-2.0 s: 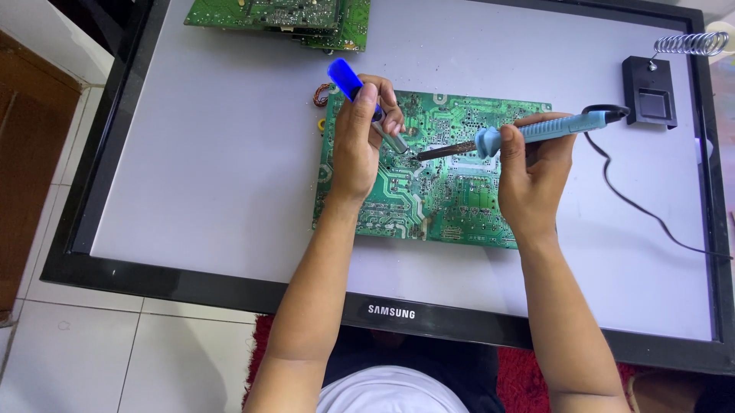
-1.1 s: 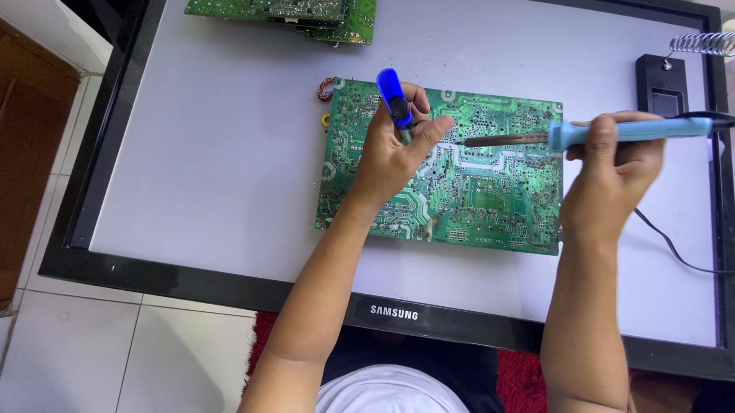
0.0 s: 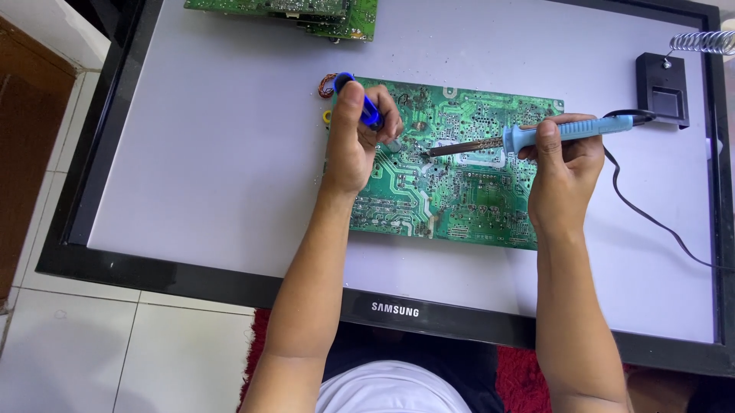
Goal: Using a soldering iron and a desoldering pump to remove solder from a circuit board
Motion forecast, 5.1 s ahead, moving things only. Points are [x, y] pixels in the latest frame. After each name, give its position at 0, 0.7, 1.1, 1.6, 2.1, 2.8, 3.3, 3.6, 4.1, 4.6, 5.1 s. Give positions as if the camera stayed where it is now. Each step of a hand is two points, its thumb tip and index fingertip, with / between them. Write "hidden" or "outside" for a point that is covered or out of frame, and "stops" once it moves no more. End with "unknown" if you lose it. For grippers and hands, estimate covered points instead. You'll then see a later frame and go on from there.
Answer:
light blue soldering iron: [531, 137] [529, 138] [528, 140] [530, 136] [531, 135] [524, 130] [506, 132] [517, 133] [523, 134] [536, 129] [544, 127]
blue desoldering pump: [369, 112] [381, 103] [379, 102] [379, 102] [373, 101] [377, 100] [376, 101] [364, 99] [383, 105] stops
left hand: [358, 86]/[387, 133] [398, 97]/[415, 105] [395, 93]/[401, 109] [395, 91]/[404, 108] [390, 87]/[400, 108] [393, 87]/[403, 108] [392, 88]/[404, 109] [372, 82]/[385, 100] [383, 89]/[404, 105] [384, 91]/[405, 105] [395, 95]/[409, 95]
right hand: [546, 122]/[550, 125] [543, 127]/[551, 126] [540, 135]/[548, 131] [545, 123]/[550, 126] [549, 119]/[552, 126] [522, 112]/[538, 121] [491, 127]/[502, 119] [508, 119]/[526, 122] [515, 121]/[533, 121] [535, 113]/[546, 117] [553, 107]/[561, 114]

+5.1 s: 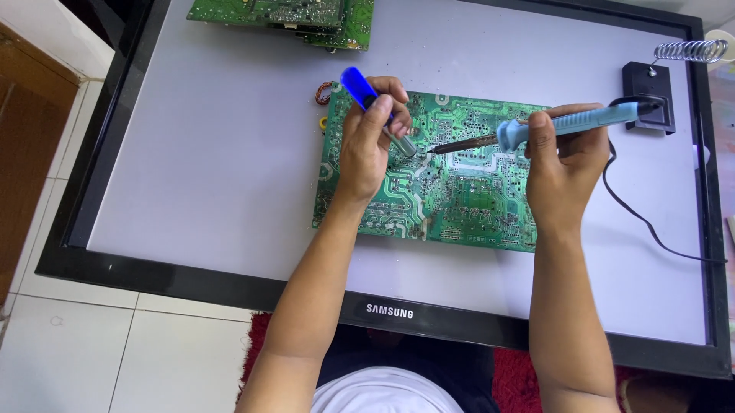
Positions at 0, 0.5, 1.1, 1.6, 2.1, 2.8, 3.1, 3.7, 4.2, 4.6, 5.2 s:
light blue soldering iron: [531, 131] [548, 129] [551, 126] [511, 131] [500, 132] [493, 135] [484, 140] [465, 126] [485, 135] [482, 152] [479, 170]
blue desoldering pump: [378, 111] [397, 113] [371, 104] [340, 117] [346, 103] [351, 103] [349, 104] [343, 122] [340, 129] [348, 130] [350, 130]
left hand: [387, 100]/[400, 101] [407, 111]/[428, 102] [399, 99]/[401, 89] [296, 97]/[355, 137] [353, 85]/[385, 110] [361, 88]/[386, 113] [359, 88]/[382, 112] [320, 95]/[366, 121] [318, 102]/[362, 141] [333, 109]/[369, 146] [348, 108]/[377, 141]
right hand: [538, 112]/[546, 119] [559, 107]/[567, 114] [571, 102]/[576, 113] [523, 113]/[526, 119] [508, 117]/[511, 120] [484, 126]/[501, 127] [471, 135]/[494, 133] [451, 117]/[467, 116] [478, 119]/[491, 129] [481, 135]/[490, 148] [479, 154]/[486, 170]

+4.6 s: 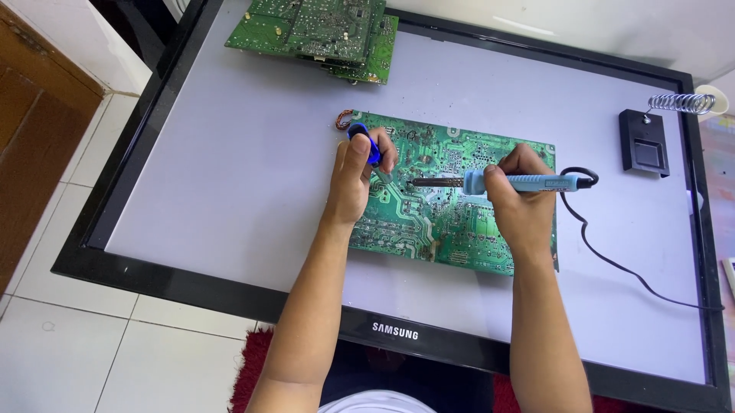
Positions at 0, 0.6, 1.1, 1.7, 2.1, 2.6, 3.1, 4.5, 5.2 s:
light blue soldering iron: [491, 182] [488, 199] [489, 188] [497, 184] [499, 185] [499, 182] [501, 175] [503, 170] [513, 171]
left hand: [361, 135]/[389, 170] [375, 135]/[397, 166] [390, 134]/[414, 136] [386, 135]/[404, 150] [379, 131]/[397, 144] [379, 131]/[396, 145] [375, 132]/[393, 146] [366, 131]/[386, 139] [385, 131]/[402, 143]
right hand: [491, 167]/[499, 179] [488, 184]/[495, 199] [490, 173]/[495, 189] [499, 170]/[501, 186] [496, 172]/[498, 182] [497, 163]/[508, 173] [500, 160]/[514, 170] [508, 153]/[519, 164] [518, 153]/[536, 164]

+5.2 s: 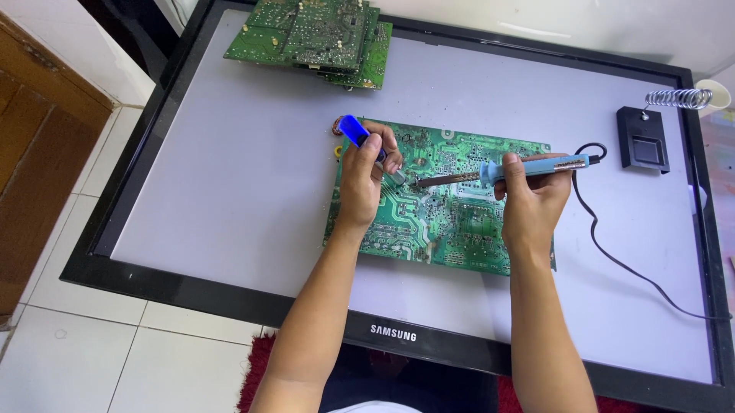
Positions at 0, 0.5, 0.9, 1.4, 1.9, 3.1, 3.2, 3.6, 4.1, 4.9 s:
light blue soldering iron: [505, 171] [546, 167] [509, 173] [503, 177] [512, 173] [504, 171] [496, 172] [487, 174] [474, 174] [474, 173]
blue desoldering pump: [373, 149] [377, 138] [343, 146] [343, 160] [341, 148] [327, 146] [331, 147] [329, 146] [336, 151] [341, 152]
left hand: [374, 136]/[392, 146] [407, 140]/[403, 136] [350, 135]/[363, 145] [317, 136]/[356, 175] [342, 133]/[365, 140] [329, 133]/[347, 128] [332, 131]/[350, 127] [328, 129]/[342, 135] [311, 129]/[344, 145] [348, 137]/[363, 139]
right hand: [510, 153]/[528, 163] [558, 151]/[572, 163] [511, 153]/[525, 157] [505, 157]/[520, 160] [517, 153]/[533, 157] [511, 152]/[524, 158] [501, 156]/[515, 160] [485, 159]/[506, 162] [461, 169]/[487, 162] [459, 171]/[484, 162]

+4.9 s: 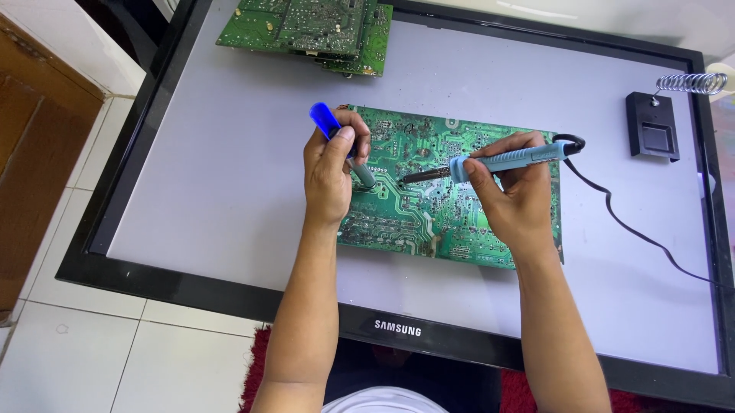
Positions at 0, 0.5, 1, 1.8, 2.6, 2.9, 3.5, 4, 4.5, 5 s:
light blue soldering iron: [482, 165] [482, 166] [482, 167] [469, 151] [465, 180] [487, 169] [493, 174] [492, 175] [514, 169] [523, 162]
blue desoldering pump: [342, 145] [354, 146] [353, 145] [351, 143] [343, 143] [330, 141] [332, 142] [353, 146] [366, 147] [366, 142]
left hand: [350, 128]/[366, 130] [365, 132]/[382, 143] [362, 132]/[382, 142] [361, 130]/[381, 136] [350, 127]/[371, 133] [330, 126]/[354, 130] [330, 126]/[354, 129] [351, 130]/[373, 131] [371, 133]/[392, 136] [396, 137]/[390, 132]
right hand: [466, 163]/[493, 154] [468, 164]/[497, 155] [466, 164]/[494, 155] [452, 148]/[478, 143] [451, 177]/[465, 175] [482, 168]/[497, 167] [499, 190]/[504, 181] [498, 193]/[503, 182] [516, 177]/[526, 168] [532, 170]/[538, 159]

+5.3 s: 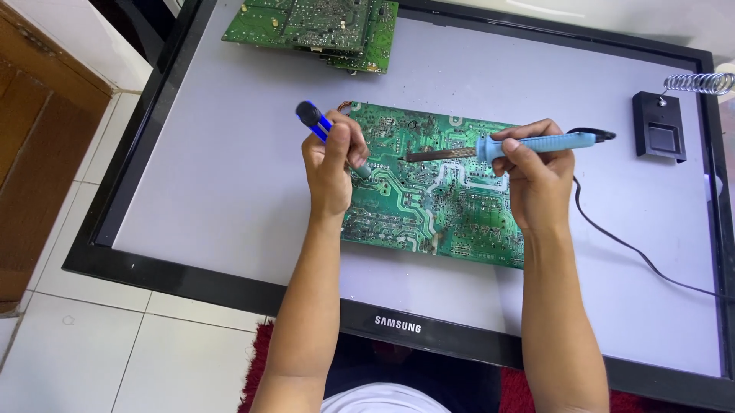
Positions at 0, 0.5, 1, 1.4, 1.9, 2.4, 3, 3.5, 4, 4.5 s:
blue desoldering pump: [334, 141] [351, 146] [347, 139] [336, 146] [355, 143] [354, 141] [337, 152] stops
left hand: [343, 122]/[362, 143] [339, 126]/[373, 161] [354, 125]/[369, 147] [315, 123]/[349, 153] [368, 136]/[386, 142] [366, 123]/[387, 149] [306, 129]/[353, 161] [302, 131]/[353, 160] [305, 128]/[352, 159] [306, 127]/[352, 159]
right hand: [504, 142]/[514, 139] [516, 128]/[523, 130] [512, 126]/[520, 128] [502, 131]/[508, 131] [501, 131]/[510, 129] [506, 134]/[517, 132] [504, 134]/[515, 133] [503, 136]/[515, 134] [509, 136]/[519, 135] [512, 135]/[523, 134]

